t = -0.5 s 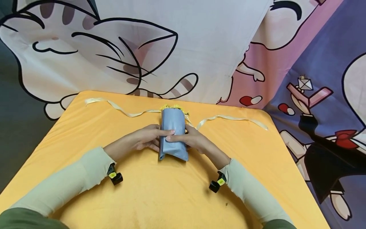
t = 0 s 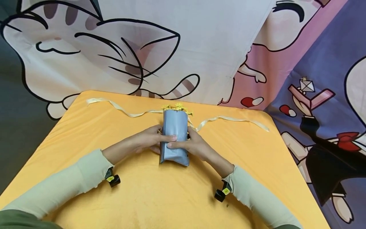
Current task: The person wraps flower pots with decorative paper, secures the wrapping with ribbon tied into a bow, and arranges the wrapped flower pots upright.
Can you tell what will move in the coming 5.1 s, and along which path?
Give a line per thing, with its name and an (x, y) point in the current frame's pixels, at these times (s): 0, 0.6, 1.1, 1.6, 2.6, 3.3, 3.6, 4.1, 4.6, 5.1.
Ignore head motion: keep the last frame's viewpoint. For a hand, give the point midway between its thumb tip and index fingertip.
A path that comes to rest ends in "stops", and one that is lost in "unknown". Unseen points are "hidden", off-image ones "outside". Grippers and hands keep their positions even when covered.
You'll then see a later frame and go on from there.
flower pot wrapped in blue paper: (175, 135) (175, 136) (176, 135) (176, 135) (175, 134) (176, 132) (176, 132) (177, 129) (180, 117) (178, 125)
left hand: (173, 134) (158, 111) (161, 121) (159, 140) (170, 137) (170, 137) (170, 136) (172, 133) (174, 121) (173, 127)
right hand: (172, 134) (173, 135) (173, 136) (174, 136) (173, 133) (174, 130) (175, 133) (179, 135) (181, 124) (180, 130)

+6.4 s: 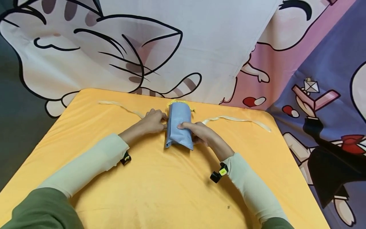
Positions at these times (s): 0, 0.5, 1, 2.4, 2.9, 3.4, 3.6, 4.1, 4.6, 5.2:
cream satin ribbon: (165, 124) (164, 132) (161, 121) (163, 130) (185, 117) (179, 116) stops
left hand: (167, 123) (160, 131) (150, 119) (199, 101) (189, 105) (173, 132) stops
right hand: (179, 130) (179, 130) (179, 130) (179, 130) (178, 130) (179, 130) (179, 130) (180, 130) (195, 118) (212, 121)

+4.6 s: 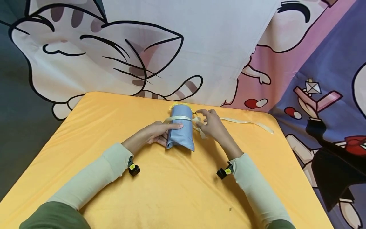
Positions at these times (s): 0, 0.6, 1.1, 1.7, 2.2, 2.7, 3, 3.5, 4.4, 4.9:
right hand: (196, 119) (213, 122) (230, 145) (235, 139) (251, 125) (248, 125) (229, 112) (199, 99) (186, 128) (182, 134)

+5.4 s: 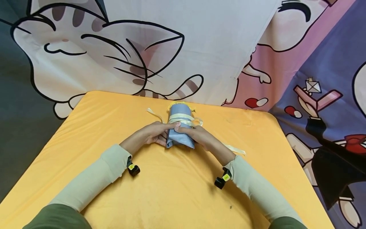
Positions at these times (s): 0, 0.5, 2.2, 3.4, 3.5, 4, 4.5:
left hand: (175, 131) (160, 119) (154, 124) (178, 131) stops
right hand: (179, 130) (179, 130) (178, 131) (189, 131) (191, 128) (188, 112) (187, 115)

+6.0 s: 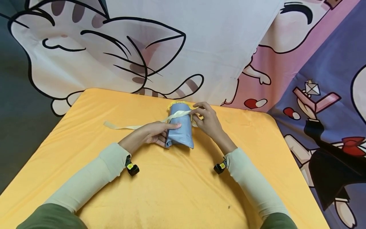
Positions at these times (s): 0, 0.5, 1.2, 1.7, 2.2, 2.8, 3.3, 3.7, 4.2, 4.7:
left hand: (177, 131) (177, 131) (177, 130) (177, 130) (176, 130) (177, 130) (176, 130) (176, 130) (175, 131) (170, 124)
right hand: (191, 114) (189, 116) (193, 115) (197, 123) (214, 126) (201, 126) (183, 134) (181, 134) (184, 135) (190, 126)

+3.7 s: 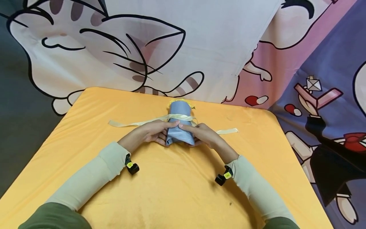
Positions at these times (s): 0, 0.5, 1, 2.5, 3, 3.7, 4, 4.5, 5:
left hand: (176, 128) (175, 129) (171, 122) (164, 126) (157, 126) (150, 125) (149, 126) (149, 126) (152, 123)
right hand: (182, 132) (185, 133) (191, 124) (195, 127) (201, 129) (206, 134) (207, 133) (226, 131) unknown

